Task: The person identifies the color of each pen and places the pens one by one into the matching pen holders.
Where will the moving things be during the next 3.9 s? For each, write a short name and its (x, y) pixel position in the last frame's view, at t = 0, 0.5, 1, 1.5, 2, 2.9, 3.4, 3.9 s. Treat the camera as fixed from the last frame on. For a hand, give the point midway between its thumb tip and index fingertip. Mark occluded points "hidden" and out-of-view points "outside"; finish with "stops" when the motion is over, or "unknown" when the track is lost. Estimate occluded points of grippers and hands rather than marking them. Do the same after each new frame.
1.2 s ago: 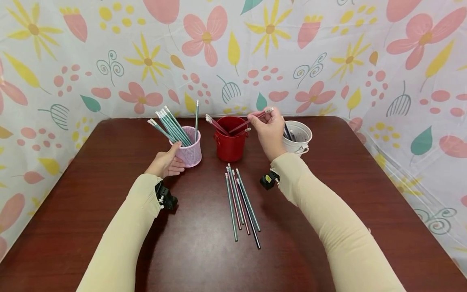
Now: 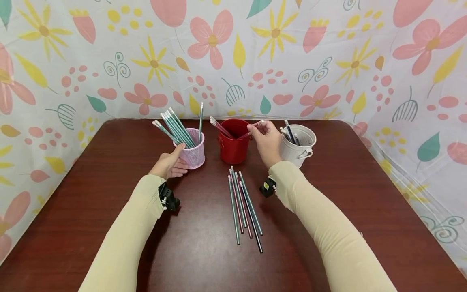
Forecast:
teal pencil: (251, 203) (251, 203) (251, 203) (251, 203) (251, 203) (249, 202) (250, 196) (237, 172)
right hand: (259, 126) (263, 120) (257, 126) (258, 133) (258, 168) (257, 195) (257, 189) (244, 170)

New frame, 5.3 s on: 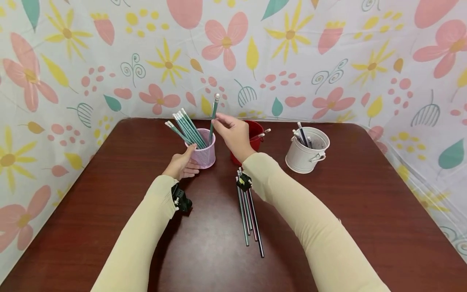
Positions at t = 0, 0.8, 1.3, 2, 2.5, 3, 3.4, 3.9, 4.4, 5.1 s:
teal pencil: (213, 120) (208, 134) (217, 134) stops
dark navy pencil: (255, 222) (255, 222) (255, 222) (255, 222) (254, 220) (256, 217) (256, 197) (255, 172) (256, 159) (273, 131)
right hand: (221, 117) (214, 138) (220, 143) (253, 186) (261, 194) (261, 193) (260, 173) (263, 150) (267, 138) (284, 106)

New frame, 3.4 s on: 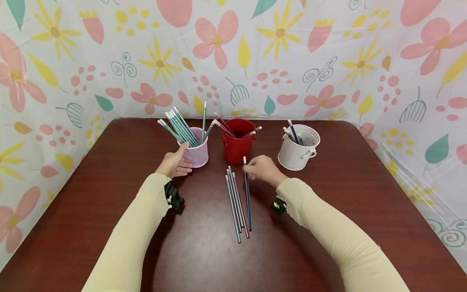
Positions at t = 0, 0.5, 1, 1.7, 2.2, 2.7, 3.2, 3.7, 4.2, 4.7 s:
dark navy pencil: (247, 194) (246, 168) (247, 156) (261, 128) (294, 104) (321, 105) (325, 117) (313, 135) (305, 139) (302, 141)
right hand: (253, 171) (255, 147) (259, 136) (274, 104) (312, 82) (344, 81) (345, 96) (331, 120) (320, 131) (315, 137)

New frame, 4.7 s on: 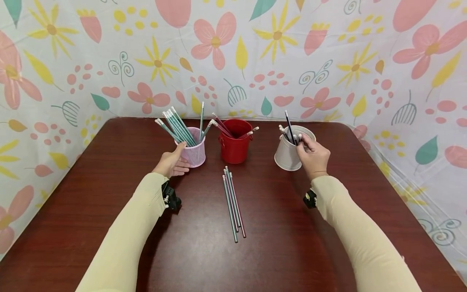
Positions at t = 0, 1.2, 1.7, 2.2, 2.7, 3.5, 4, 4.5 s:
red pencil: (237, 204) (237, 204) (238, 204) (239, 205) (241, 206) (237, 166) (245, 148) (248, 140)
right hand: (311, 138) (251, 188) (247, 199) (247, 198) (247, 199) (243, 164) (250, 145) (252, 133)

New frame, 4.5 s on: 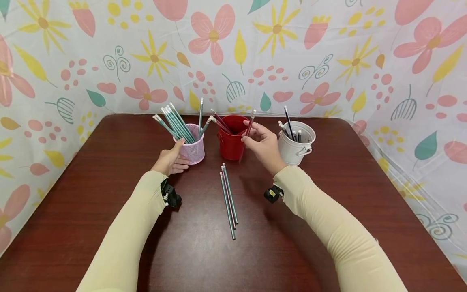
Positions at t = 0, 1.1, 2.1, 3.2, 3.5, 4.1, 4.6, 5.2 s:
red pencil: (247, 136) (257, 119) (252, 121) (241, 131) (243, 130) (247, 128) stops
right hand: (251, 130) (264, 112) (260, 113) (249, 124) (250, 128) (252, 137) (243, 175) (238, 192)

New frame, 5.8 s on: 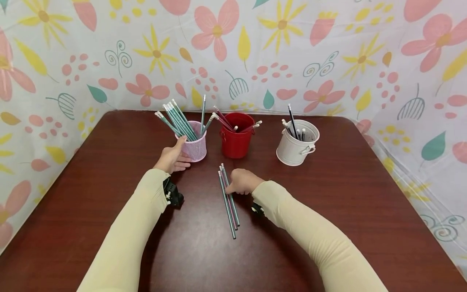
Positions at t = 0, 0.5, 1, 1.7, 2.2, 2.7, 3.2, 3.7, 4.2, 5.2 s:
teal pencil: (231, 195) (234, 193) (231, 174) (224, 140) (214, 117) (208, 125) (207, 129) (205, 134) stops
red pencil: (228, 198) (228, 198) (228, 198) (228, 198) (228, 198) (228, 198) (228, 198) (228, 198) (228, 198) (236, 192)
right hand: (240, 192) (240, 193) (235, 174) (227, 140) (219, 115) (213, 121) (216, 121) (212, 133) (220, 148) (237, 185)

